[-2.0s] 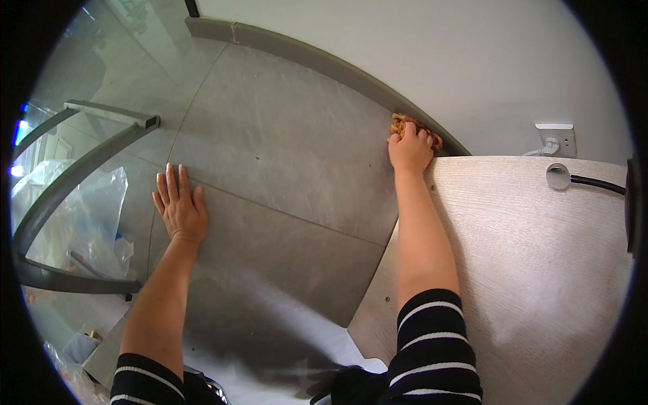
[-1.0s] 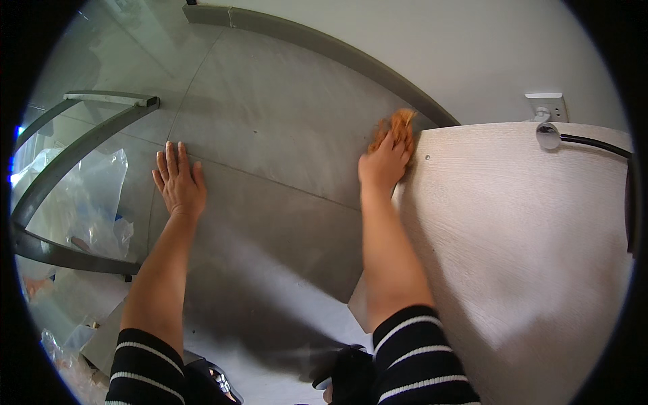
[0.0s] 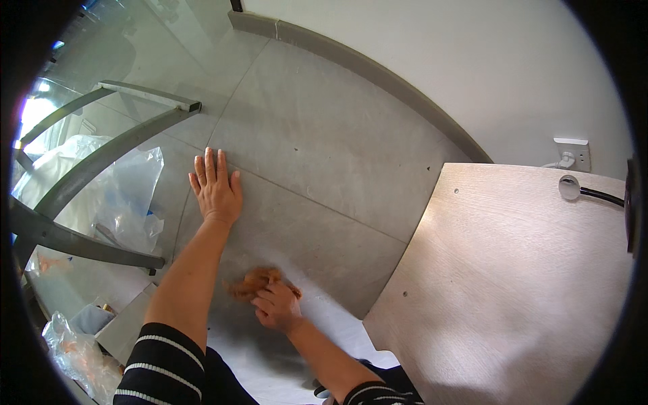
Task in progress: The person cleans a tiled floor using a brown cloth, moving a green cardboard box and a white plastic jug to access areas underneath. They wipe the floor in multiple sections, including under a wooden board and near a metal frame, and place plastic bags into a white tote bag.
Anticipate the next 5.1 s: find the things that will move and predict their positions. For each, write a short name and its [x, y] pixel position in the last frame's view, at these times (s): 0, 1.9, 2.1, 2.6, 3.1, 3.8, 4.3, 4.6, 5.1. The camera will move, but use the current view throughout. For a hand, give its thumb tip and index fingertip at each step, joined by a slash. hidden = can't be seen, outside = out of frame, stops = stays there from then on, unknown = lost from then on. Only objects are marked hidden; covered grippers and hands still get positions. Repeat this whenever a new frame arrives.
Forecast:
brown cloth: [260, 283] [262, 224] [360, 95] [274, 251] [304, 94] [285, 274] [285, 274] [285, 274] [288, 221]
right hand: [265, 288]/[264, 282] [282, 222]/[271, 222] [355, 112]/[351, 101] [276, 254]/[272, 249] [294, 112]/[295, 105] [307, 74]/[310, 73] [305, 74]/[306, 75] [259, 158]/[275, 137] [293, 195]/[296, 183]

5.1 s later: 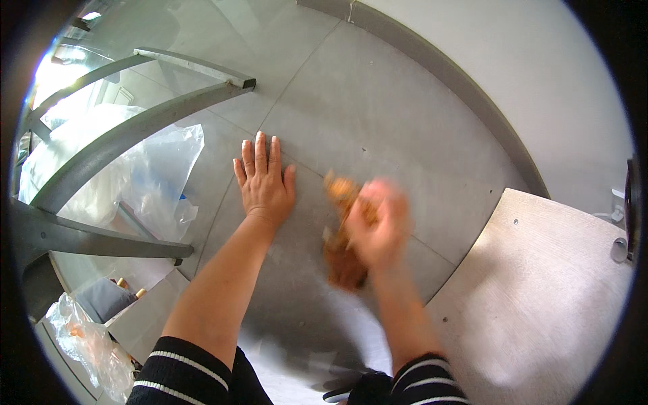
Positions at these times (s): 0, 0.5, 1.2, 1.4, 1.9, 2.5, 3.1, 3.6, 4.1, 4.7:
brown cloth: [346, 231] [345, 208] [356, 186] [352, 191] [361, 223] [351, 251] [468, 146] [431, 209] [327, 293] [393, 297]
right hand: [354, 201]/[361, 189] [357, 171]/[365, 164] [360, 148]/[364, 148] [358, 161]/[362, 161] [381, 186]/[386, 181] [360, 216]/[358, 208] [461, 180]/[479, 169] [435, 190]/[448, 182] [315, 296]/[310, 286] [378, 313]/[386, 297]

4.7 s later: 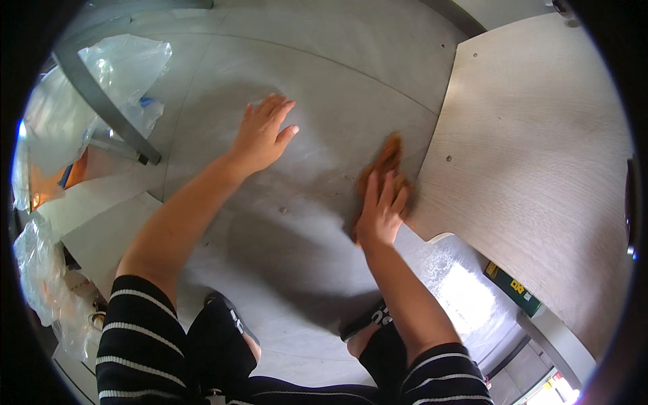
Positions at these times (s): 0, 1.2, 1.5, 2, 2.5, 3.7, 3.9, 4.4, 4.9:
brown cloth: [382, 174] [369, 124] [350, 167] [351, 179] [356, 181] [350, 198] [366, 125] [362, 129] [362, 136]
left hand: [291, 129]/[289, 103] [236, 172]/[231, 143] [243, 173]/[240, 142] [328, 205]/[339, 183] [321, 203]/[343, 182] [321, 221]/[340, 201] [340, 157]/[359, 132] [335, 167]/[352, 139] [322, 168]/[352, 142]
right hand: [371, 201]/[373, 174] [372, 159]/[376, 136] [352, 195]/[352, 178] [340, 204]/[343, 189] [349, 198]/[351, 185] [344, 220]/[345, 201] [357, 157]/[361, 143] [354, 166]/[355, 149] [358, 167]/[355, 156]

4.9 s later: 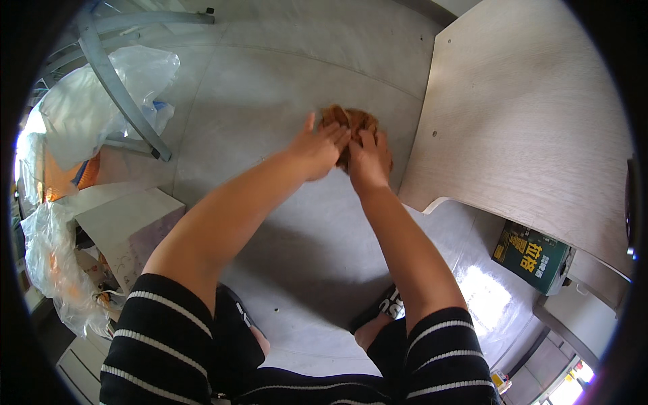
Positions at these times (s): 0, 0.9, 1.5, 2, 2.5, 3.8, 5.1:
brown cloth: [354, 128] [354, 137] [354, 172] [361, 139] [360, 170] [385, 126] [340, 103]
left hand: [320, 159]/[346, 134] [319, 161]/[346, 139] [320, 160]/[332, 143] [328, 161]/[339, 142] [328, 176]/[341, 157] [281, 140]/[274, 113] [278, 144]/[283, 121]
right hand: [354, 156]/[350, 146] [357, 163]/[354, 148] [361, 185]/[360, 171] [368, 164]/[365, 156] [366, 189]/[362, 180] [375, 141]/[384, 125] [341, 110]/[341, 109]

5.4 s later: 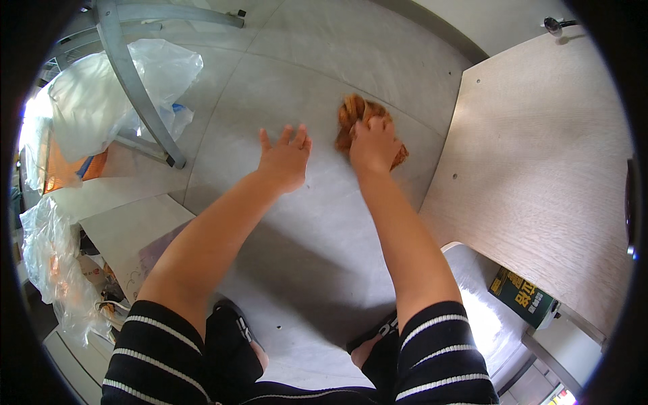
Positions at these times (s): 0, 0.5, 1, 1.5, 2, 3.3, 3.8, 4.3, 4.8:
brown cloth: [364, 122] [385, 121] [413, 109] [360, 203] [310, 126] [248, 165] [266, 118] [212, 219] [288, 205]
white and lilac tote bag: [130, 241] [130, 241] [130, 241] [130, 241] [130, 241] [130, 241] [130, 257] [132, 253] [132, 234]
left hand: [294, 165]/[303, 141] [288, 164]/[304, 143] [283, 163]/[303, 142] [282, 164]/[303, 143] [245, 168]/[222, 126] [244, 216]/[243, 213] [170, 265]/[167, 241] [175, 270]/[172, 247] [204, 286]/[197, 258]
right hand: [353, 138]/[355, 136] [375, 136]/[378, 131] [405, 117]/[420, 111] [352, 215]/[372, 196] [309, 153]/[306, 133] [250, 196]/[236, 184] [259, 147]/[255, 122] [225, 237]/[208, 228] [301, 226]/[284, 213]

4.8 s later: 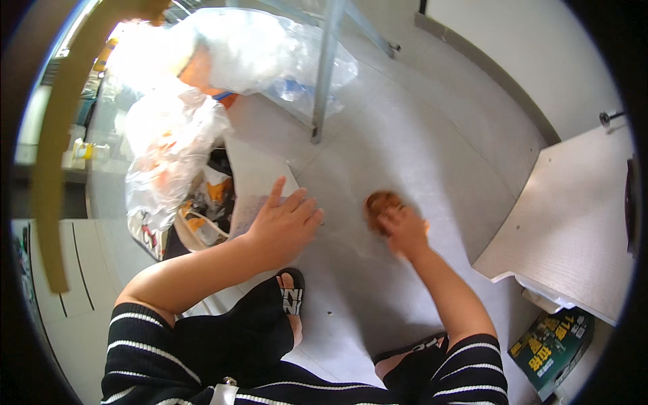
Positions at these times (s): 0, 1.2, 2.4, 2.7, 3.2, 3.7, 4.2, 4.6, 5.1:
brown cloth: [387, 211] [343, 245] [343, 245] [343, 245] [343, 245] [343, 245] [343, 245] [343, 245] [343, 232]
crumpled clear plastic bag: [172, 150] [212, 217] [236, 189] [225, 188] [199, 186] [194, 190] stops
white and lilac tote bag: [243, 187] [243, 187] [222, 188] [226, 216] [206, 190] [194, 198] [231, 137] [216, 136] [226, 144]
left hand: [304, 240]/[315, 213] [184, 215]/[189, 198] [187, 235]/[183, 226] [196, 215]/[187, 199] [185, 207]/[177, 195] [182, 218]/[162, 192] [187, 187]/[187, 187] [194, 195]/[167, 142] [221, 214]/[217, 154]
right hand: [389, 232]/[380, 216] [229, 222]/[213, 160] [240, 218]/[248, 211] [233, 215]/[233, 202] [224, 191]/[201, 166] [230, 247]/[211, 211] [251, 161]/[250, 147] [228, 172]/[223, 165] [338, 233]/[338, 200]

